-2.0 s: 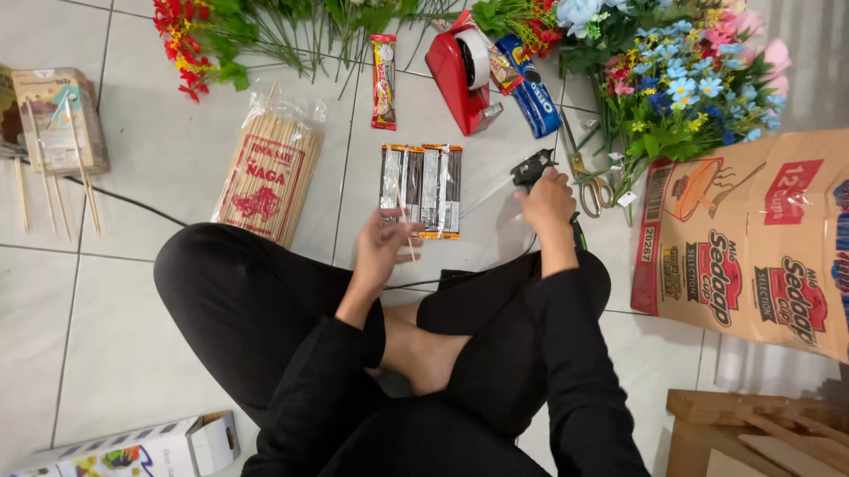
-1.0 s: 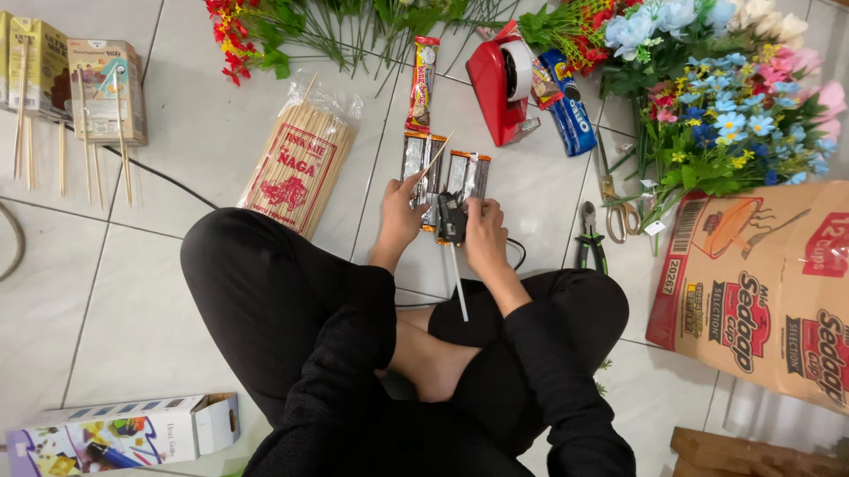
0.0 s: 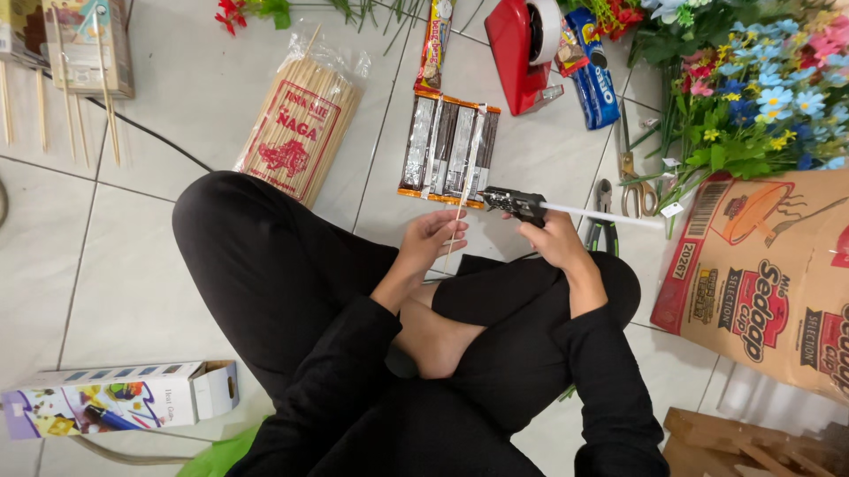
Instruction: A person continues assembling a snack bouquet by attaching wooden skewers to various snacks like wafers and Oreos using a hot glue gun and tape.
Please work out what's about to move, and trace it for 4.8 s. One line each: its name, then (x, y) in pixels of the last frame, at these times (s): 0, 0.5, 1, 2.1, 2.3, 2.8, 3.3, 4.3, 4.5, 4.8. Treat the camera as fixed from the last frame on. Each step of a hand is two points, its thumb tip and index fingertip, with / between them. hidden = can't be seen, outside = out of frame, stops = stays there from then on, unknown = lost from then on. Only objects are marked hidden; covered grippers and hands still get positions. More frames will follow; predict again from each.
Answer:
black hot glue gun: (517, 204) (510, 203) (509, 200) (538, 176) (544, 172) (556, 166) stops
wooden skewer: (459, 212) (462, 211) (463, 207) (473, 214) (476, 213) (458, 179) (467, 166) stops
left hand: (454, 223)/(461, 213) (458, 223)/(464, 216) (459, 223)/(465, 216) (465, 232)/(472, 226) (466, 233)/(472, 226) (447, 214)/(444, 204) (455, 206)/(444, 204) (455, 209)/(441, 200) (455, 209)/(441, 200) (459, 207)/(447, 187)
right hand: (519, 225)/(530, 245) (510, 221)/(521, 231) (510, 218)/(517, 227) (530, 204)/(525, 205) (535, 199)/(528, 200) (535, 195)/(539, 208) (536, 193)/(538, 206) (540, 192)/(537, 199) (539, 193)/(537, 199) (539, 195)/(531, 184)

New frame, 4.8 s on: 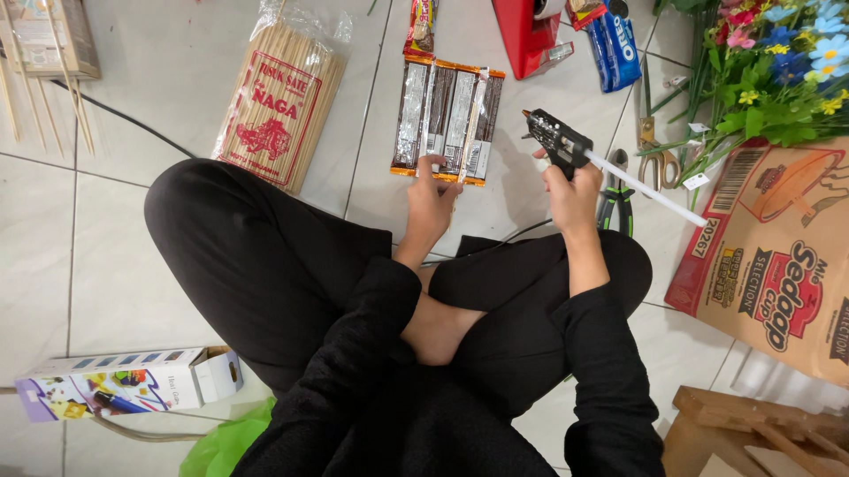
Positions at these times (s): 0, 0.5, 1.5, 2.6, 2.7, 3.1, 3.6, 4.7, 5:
black hot glue gun: (558, 140) (497, 130) (483, 132) (492, 133) (492, 133) (491, 133) (491, 133) stops
left hand: (457, 186)/(443, 165) (459, 184)/(457, 154) (460, 187)/(450, 152) (464, 120)/(463, 78) (466, 120)/(462, 77) (467, 121)/(463, 77) (468, 124)/(463, 80) outside/(232, 3) (289, 7)/(283, 8)
right hand: (544, 174)/(536, 162) (475, 157)/(492, 138) (465, 167)/(484, 142) (459, 168)/(487, 143) (459, 168)/(487, 143) (460, 169)/(487, 143) (461, 168)/(485, 143) (472, 156)/(499, 141) (473, 152)/(500, 138)

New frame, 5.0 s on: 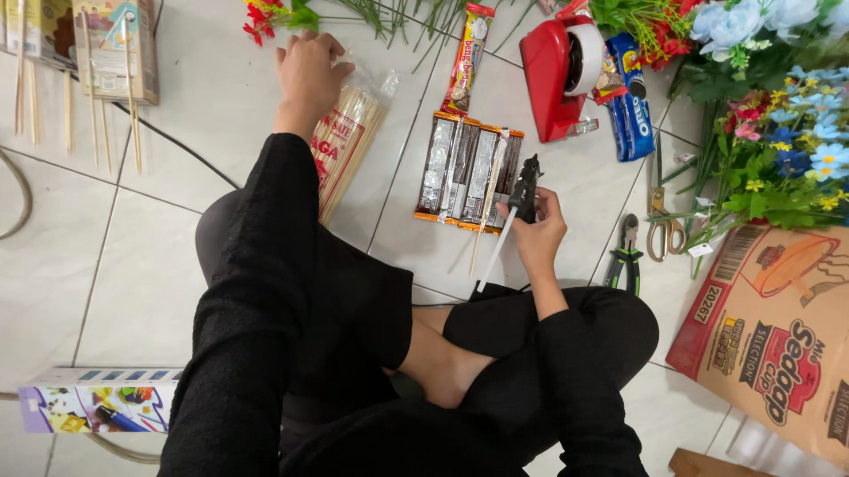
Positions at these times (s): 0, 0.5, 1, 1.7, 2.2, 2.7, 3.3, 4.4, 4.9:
black hot glue gun: (525, 189) (530, 190) (573, 191) (553, 219) (535, 246) (526, 247) (527, 248) (545, 238) (551, 234)
wooden skewer: hidden hidden hidden (503, 298) (471, 248) (478, 250) (478, 250) (487, 250) (488, 248)
left hand: (345, 59)/(339, 59) (369, 26)/(346, 12) (449, 23)/(456, 45) (481, 343)/(496, 321) (469, 282)/(472, 263) (471, 284)/(474, 266) (471, 285)/(473, 267) (474, 291)/(477, 274) (474, 291)/(477, 273)
right hand: (501, 205)/(527, 195) (503, 205)/(531, 194) (546, 201)/(545, 193) (503, 244)/(524, 227) (513, 253)/(522, 269) (515, 261)/(519, 272) (515, 264)/(522, 280) (532, 259)/(525, 260) (534, 254)/(528, 263)

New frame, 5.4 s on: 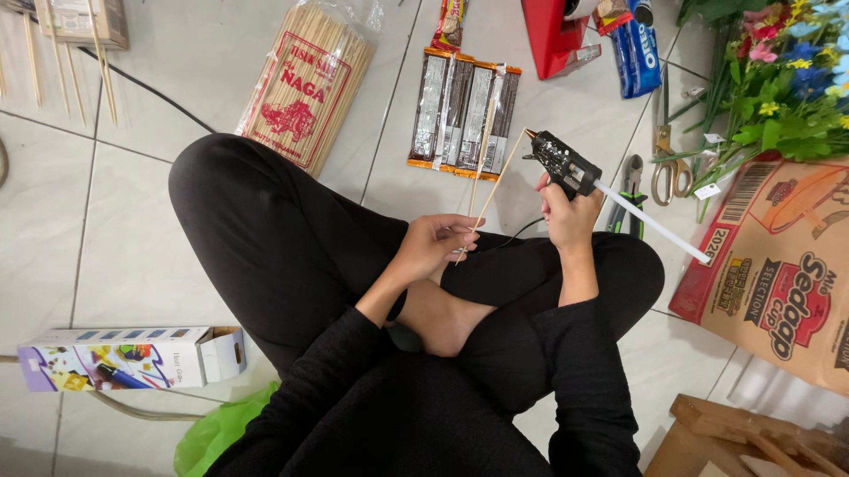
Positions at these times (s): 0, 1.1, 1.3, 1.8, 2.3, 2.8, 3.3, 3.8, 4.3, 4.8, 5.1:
black hot glue gun: (565, 163) (549, 171) (542, 177) (526, 190) (520, 194) (521, 193) (572, 158) (588, 138) stops
wooden skewer: (491, 195) (484, 187) (480, 182) (473, 183) (468, 183) (468, 184) (446, 150) (425, 119) (415, 106) stops
left hand: (473, 237)/(478, 220) (471, 232)/(474, 215) (471, 229)/(474, 213) (469, 225)/(471, 208) (466, 223)/(469, 205) (466, 222)/(469, 205) (436, 202)/(436, 190) (427, 190)/(424, 183) (427, 188)/(424, 183) (423, 191)/(426, 185) (423, 191)/(428, 188)
right hand: (544, 189)/(537, 189) (535, 198)/(528, 199) (529, 201)/(524, 204) (515, 201)/(519, 218) (515, 210)/(517, 222) (514, 208)/(520, 222) (576, 196)/(589, 164) (551, 159)/(577, 115) (452, 80)/(443, 67) (449, 84)/(444, 70) (435, 86)/(443, 73)

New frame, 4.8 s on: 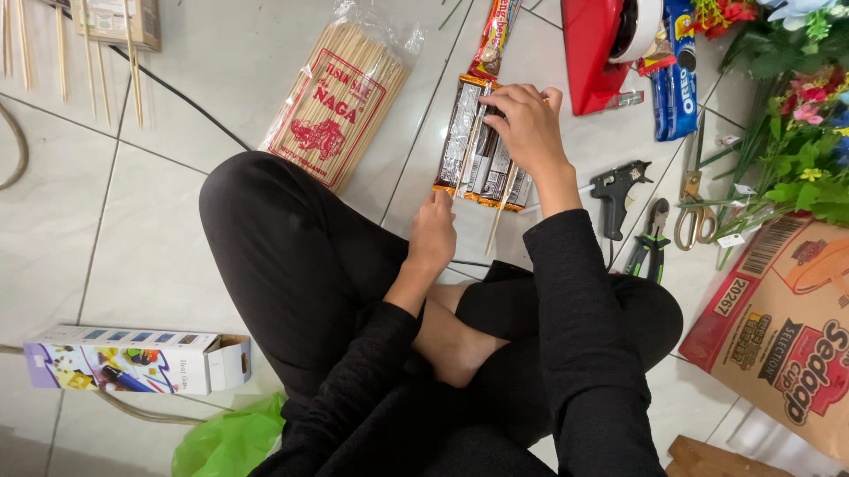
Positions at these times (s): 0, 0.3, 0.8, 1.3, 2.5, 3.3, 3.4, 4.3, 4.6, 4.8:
wooden skewer: (505, 192) (505, 192) (505, 192) (505, 192) (505, 192) (520, 177) stops
wooden skewer: (464, 162) (466, 160) (470, 159) (503, 180) stops
pair of brown and orange wafer packs: (508, 166) (508, 166) (508, 166) (508, 166) (529, 150) stops
left hand: (445, 217)/(449, 212) (445, 218)/(451, 216) (451, 219)/(458, 214) (468, 203)/(444, 185) (513, 145)/(518, 136) (488, 131)/(519, 129) (488, 130)/(517, 131) (526, 142)/(524, 131) (523, 151)/(513, 130) (519, 154)/(516, 131)
right hand: (485, 117)/(481, 103) (471, 118)/(480, 105) (485, 152)/(484, 100) (545, 149)/(550, 119) (525, 169)/(531, 136) (525, 161)/(528, 139) (526, 158)/(530, 138) (517, 173)/(521, 151) (513, 198)/(510, 179) (513, 190)/(511, 186)

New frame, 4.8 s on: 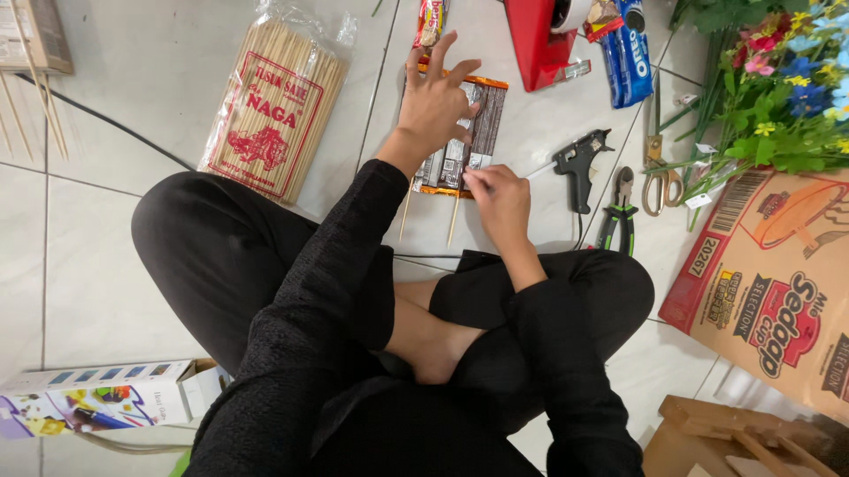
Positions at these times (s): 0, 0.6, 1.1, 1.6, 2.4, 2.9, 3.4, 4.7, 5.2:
wooden skewer: (460, 176) (455, 173) (405, 236) stops
wooden skewer: (406, 209) (406, 209) (406, 209) (376, 170) (389, 171) (395, 166) (395, 169) (401, 171) (404, 166)
left hand: (471, 139)/(465, 116) (464, 141)/(471, 118) (386, 165)/(398, 126) (390, 168)/(404, 131) (392, 195)/(408, 136) (399, 190)/(406, 136) (395, 188)/(405, 134) (401, 182)/(404, 111) (402, 176)/(413, 113)
right hand: (468, 178)/(465, 174) (466, 160)/(470, 167) (431, 146)/(431, 124) (421, 158)/(424, 135) (418, 167)/(422, 137) (411, 177)/(419, 137) (405, 170)/(417, 132) (423, 119)/(420, 107) (418, 152)/(447, 102)

